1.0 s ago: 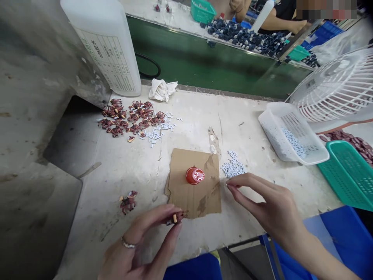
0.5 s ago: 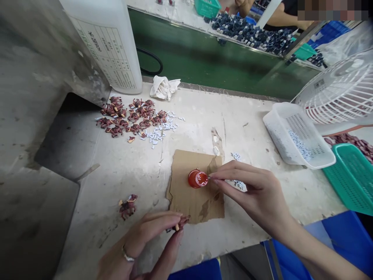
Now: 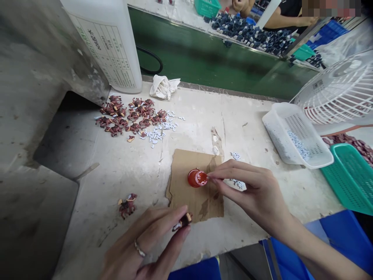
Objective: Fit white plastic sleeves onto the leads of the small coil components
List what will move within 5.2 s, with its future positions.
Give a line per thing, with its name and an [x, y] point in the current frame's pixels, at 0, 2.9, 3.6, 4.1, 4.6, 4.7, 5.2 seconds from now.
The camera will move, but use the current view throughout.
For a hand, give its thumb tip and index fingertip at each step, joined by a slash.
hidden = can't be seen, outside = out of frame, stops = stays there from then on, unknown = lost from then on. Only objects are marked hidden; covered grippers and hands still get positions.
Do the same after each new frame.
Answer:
small maroon coil component: [184, 220] [278, 87] stops
small maroon coil component: hidden hidden hidden hidden [159, 240] [160, 239] [171, 250]
tiny white plastic sleeve: hidden hidden hidden [236, 187] [236, 186] [221, 185] [205, 176]
right hand: [216, 179]/[208, 180] [243, 99]/[241, 95] [256, 188]/[246, 183] [248, 196]/[236, 190] [242, 192]/[235, 191] [230, 188]/[226, 188] [215, 180]/[205, 180]

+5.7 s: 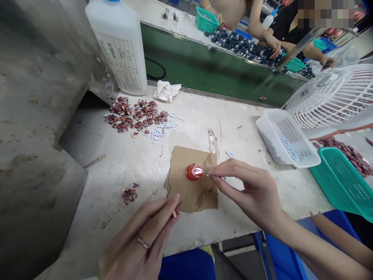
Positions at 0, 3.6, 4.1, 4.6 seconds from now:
small maroon coil component: [176, 209] [260, 95] stops
tiny white plastic sleeve: hidden [228, 185] [223, 180] [212, 174]
right hand: [216, 179]/[209, 177] [238, 189]/[229, 185] [235, 189]/[224, 184] [221, 178]/[214, 176]

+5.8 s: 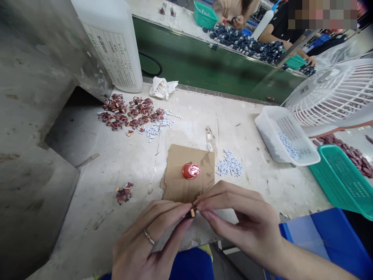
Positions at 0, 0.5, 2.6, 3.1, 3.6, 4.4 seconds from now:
small maroon coil component: [191, 212] [192, 214] [249, 88] stops
tiny white plastic sleeve: hidden hidden [226, 182] [226, 183] [226, 180] [198, 169]
right hand: [205, 214]/[198, 213] [214, 225]/[194, 216] [238, 191]/[227, 185] [230, 185]/[227, 181] [233, 184]/[228, 184] [207, 171]/[198, 172]

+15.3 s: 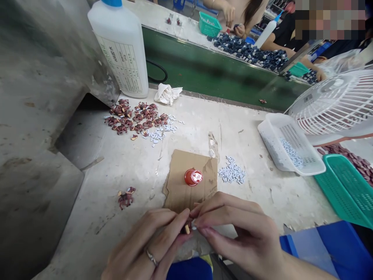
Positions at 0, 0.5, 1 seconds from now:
right hand: [203, 229]/[194, 230] [202, 233]/[186, 229] [208, 239]/[186, 230]

